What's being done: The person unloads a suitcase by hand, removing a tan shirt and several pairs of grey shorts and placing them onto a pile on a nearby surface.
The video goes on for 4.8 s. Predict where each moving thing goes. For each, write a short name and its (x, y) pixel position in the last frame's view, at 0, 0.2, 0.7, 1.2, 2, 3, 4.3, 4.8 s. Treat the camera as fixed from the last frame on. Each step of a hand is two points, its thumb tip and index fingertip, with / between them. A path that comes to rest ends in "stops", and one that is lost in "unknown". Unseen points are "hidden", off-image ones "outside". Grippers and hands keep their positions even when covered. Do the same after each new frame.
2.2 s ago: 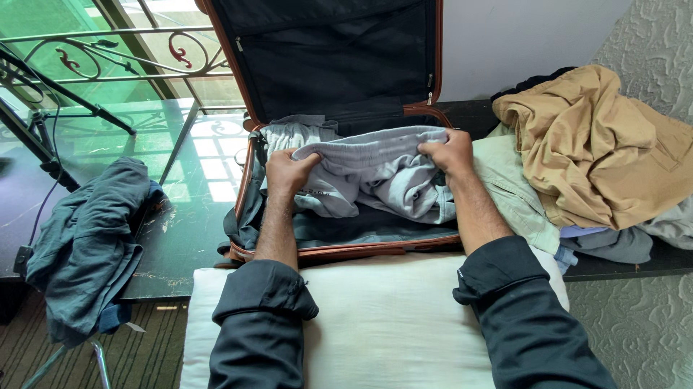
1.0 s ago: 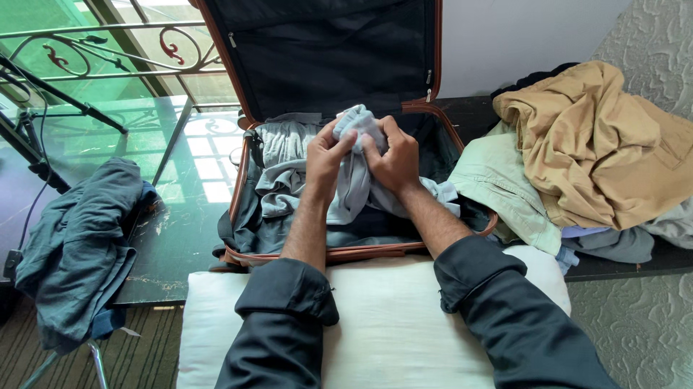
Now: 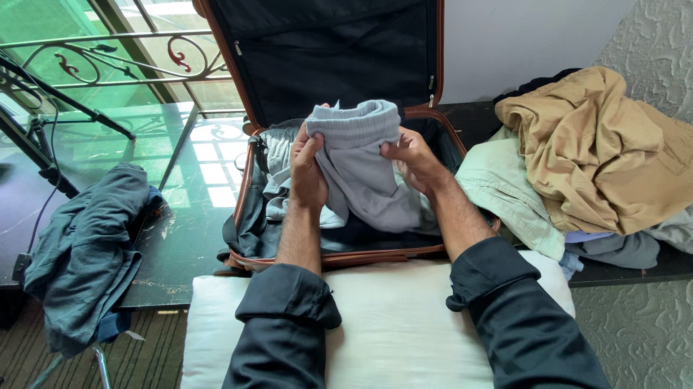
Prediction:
light grey sweatpants: (360, 168) (361, 165) (371, 163) (367, 171) (375, 165) (384, 154) (367, 174) (388, 169)
left hand: (323, 131)/(326, 107) (322, 128)/(320, 99) (337, 138)/(308, 120) (322, 143)/(312, 137) (350, 148)/(336, 135) (362, 149)/(322, 110) (343, 150)/(325, 128) (359, 183)/(345, 113)
right hand: (383, 145)/(373, 128) (376, 142)/(377, 123) (385, 121)/(410, 105) (366, 174)/(371, 117) (387, 160)/(394, 95) (387, 134)/(421, 98) (377, 173)/(380, 118) (399, 133)/(410, 109)

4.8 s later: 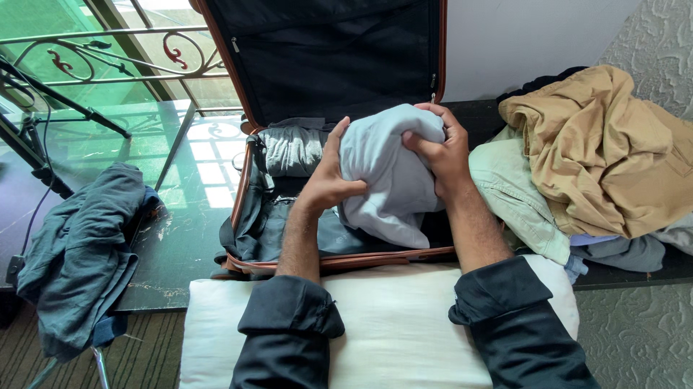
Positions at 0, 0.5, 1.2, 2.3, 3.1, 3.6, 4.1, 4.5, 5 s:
light grey sweatpants: (391, 173) (395, 182) (362, 178) (381, 171) (334, 168) (312, 179) (307, 188) (312, 193) (306, 191)
left hand: (361, 187)/(347, 115) (373, 202)/(359, 129) (330, 151)/(330, 152) (350, 162)/(333, 134) (291, 158)/(300, 169) (288, 172)/(273, 159) (309, 187)/(308, 179) (302, 197)/(299, 179) (298, 179)/(276, 159)
right hand: (403, 136)/(415, 111) (418, 126)/(409, 129) (385, 186)/(389, 116) (425, 122)/(412, 125) (360, 156)/(356, 161) (352, 155)/(356, 154) (321, 223)/(303, 168) (309, 194)/(312, 181) (309, 178)/(315, 159)

